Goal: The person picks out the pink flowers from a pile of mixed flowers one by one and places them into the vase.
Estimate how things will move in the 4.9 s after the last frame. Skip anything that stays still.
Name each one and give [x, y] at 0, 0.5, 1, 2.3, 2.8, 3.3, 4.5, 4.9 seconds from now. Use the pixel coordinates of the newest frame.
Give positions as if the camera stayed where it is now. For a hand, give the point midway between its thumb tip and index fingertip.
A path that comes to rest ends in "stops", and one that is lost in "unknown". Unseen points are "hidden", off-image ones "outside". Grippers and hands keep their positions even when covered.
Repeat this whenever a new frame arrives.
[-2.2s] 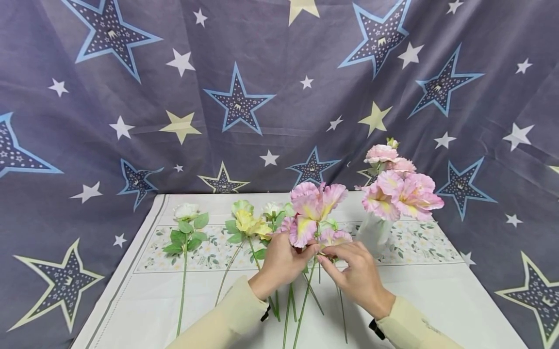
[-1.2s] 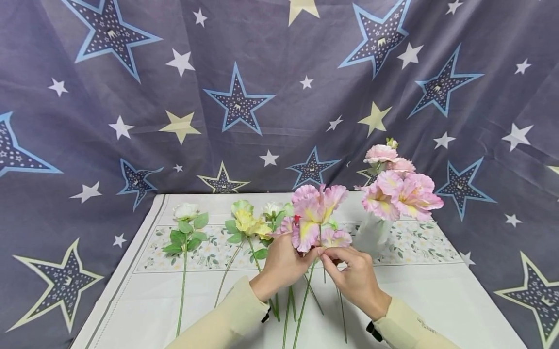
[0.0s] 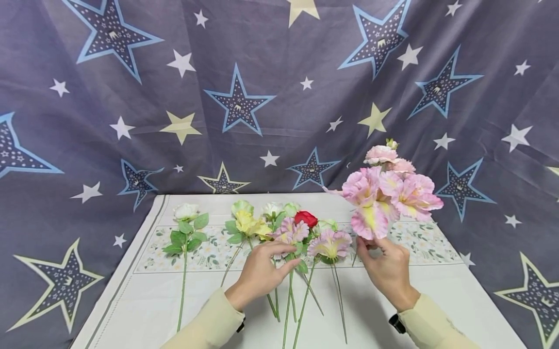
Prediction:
pink and yellow iris flower: [370, 201] [397, 199] [419, 193] [452, 190] [446, 195] [416, 193] [402, 206] [401, 205]
right hand: [350, 238] [371, 232] [392, 221] [405, 195] [394, 204] [386, 211] [388, 229] [380, 241]

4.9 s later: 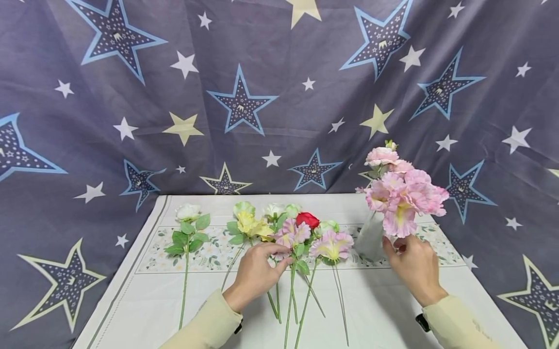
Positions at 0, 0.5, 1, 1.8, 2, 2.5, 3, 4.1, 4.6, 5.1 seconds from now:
pink and yellow iris flower: [293, 234] [293, 234] [293, 234] [293, 234] [293, 234] [291, 235] [291, 235] [295, 207] [300, 194] [312, 198]
left hand: [284, 254] [276, 252] [279, 259] [296, 279] [297, 278] [300, 277] [298, 279] [293, 255] [295, 250] [300, 252]
right hand: [382, 242] [363, 247] [355, 255] [351, 259] [351, 258] [353, 258] [353, 258] [350, 259] [348, 257] [346, 254]

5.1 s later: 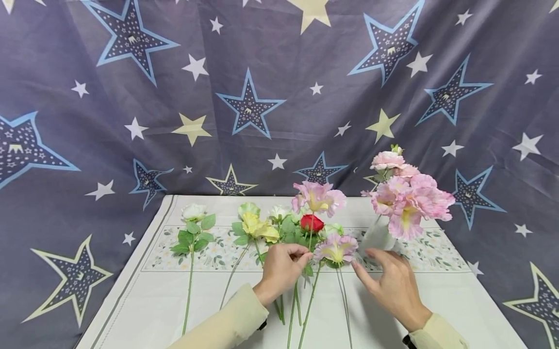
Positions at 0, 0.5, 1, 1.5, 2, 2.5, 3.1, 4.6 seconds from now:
pink and yellow iris flower: [318, 200] [324, 202] [336, 208] [345, 212] [350, 216] [353, 220] [351, 221] [387, 235]
left hand: [305, 253] [308, 255] [317, 260] [322, 262] [326, 264] [328, 266] [328, 267] [305, 258]
right hand: [352, 256] [347, 254] [338, 250] [328, 247] [325, 248] [327, 246] [329, 247] [375, 245]

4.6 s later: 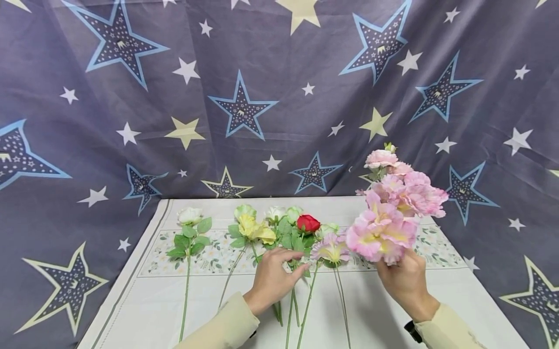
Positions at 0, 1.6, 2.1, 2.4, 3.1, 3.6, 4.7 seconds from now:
pink and yellow iris flower: [381, 234] [430, 197] [403, 199] [398, 199] [400, 193] [396, 198] [391, 199]
left hand: [300, 259] [288, 261] stops
right hand: [369, 244] [407, 206] [393, 209] [388, 211] [388, 209] [384, 218] [382, 228]

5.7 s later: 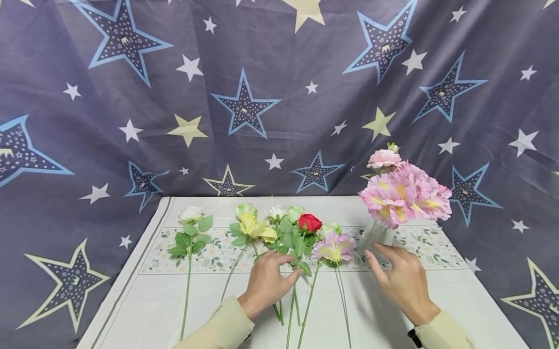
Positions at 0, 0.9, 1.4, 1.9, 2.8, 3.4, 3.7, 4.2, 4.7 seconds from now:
pink and yellow iris flower: [335, 248] [335, 248] [335, 248] [335, 248] [335, 248] [334, 249] [341, 245] [330, 225] [331, 207]
left hand: [293, 264] [317, 268] [327, 276] [332, 280] [334, 288] [333, 287] [330, 285] [326, 265] [323, 254]
right hand: [362, 247] [356, 261] [358, 263] [360, 266] [365, 267] [366, 268] [365, 268] stops

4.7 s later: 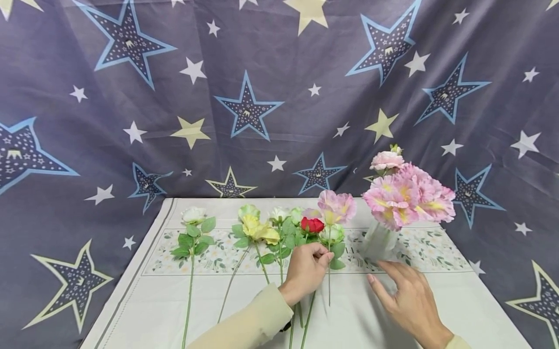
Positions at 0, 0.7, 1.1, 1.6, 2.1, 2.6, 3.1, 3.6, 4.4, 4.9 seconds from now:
pink and yellow iris flower: [335, 208] [339, 208] [348, 215] [355, 223] [359, 229] [361, 231] [365, 231] [374, 232] [397, 226] [414, 220]
left hand: [326, 256] [326, 254] [330, 257] [334, 261] [335, 262] [337, 264] [338, 267] [327, 265] [316, 264] [313, 268]
right hand: [364, 268] [358, 260] [347, 253] [338, 251] [336, 251] [336, 250] [339, 252] [347, 248] [372, 247] [393, 242]

